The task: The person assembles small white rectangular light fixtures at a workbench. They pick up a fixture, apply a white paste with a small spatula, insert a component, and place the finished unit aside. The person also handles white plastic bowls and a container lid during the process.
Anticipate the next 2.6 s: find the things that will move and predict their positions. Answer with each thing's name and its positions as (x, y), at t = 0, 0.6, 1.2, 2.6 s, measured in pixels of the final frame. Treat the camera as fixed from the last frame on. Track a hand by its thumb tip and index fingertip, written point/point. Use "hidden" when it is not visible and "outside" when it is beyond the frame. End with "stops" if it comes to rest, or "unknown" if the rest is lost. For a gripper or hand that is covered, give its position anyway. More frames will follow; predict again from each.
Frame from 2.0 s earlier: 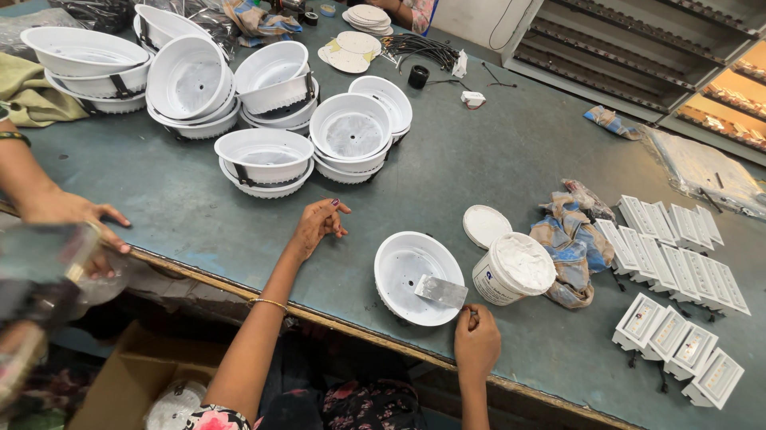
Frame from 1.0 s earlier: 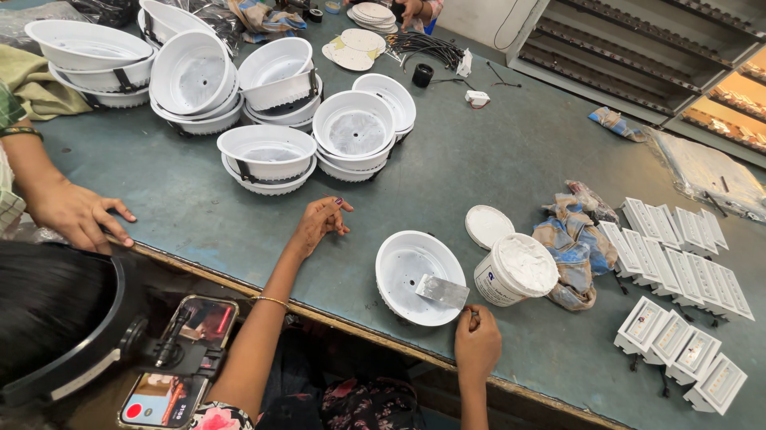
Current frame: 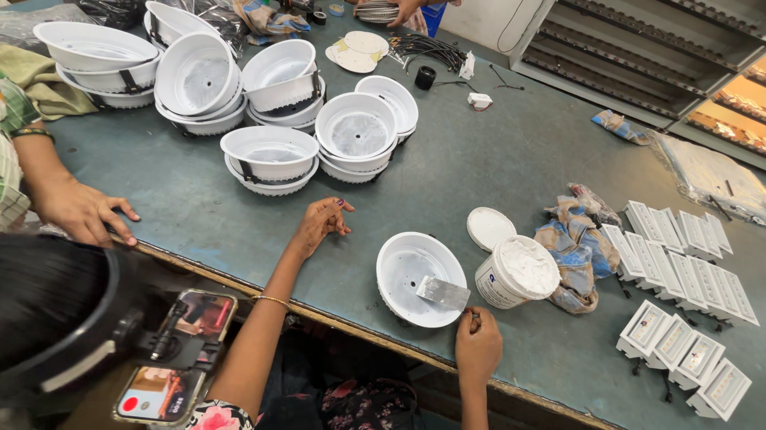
left hand: (339, 201)/(350, 211) (349, 211)/(356, 220) (351, 215)/(355, 224) (349, 207)/(352, 214)
right hand: (468, 313)/(470, 311) (468, 313)/(471, 310) (469, 316)/(472, 314) (450, 323)/(454, 317)

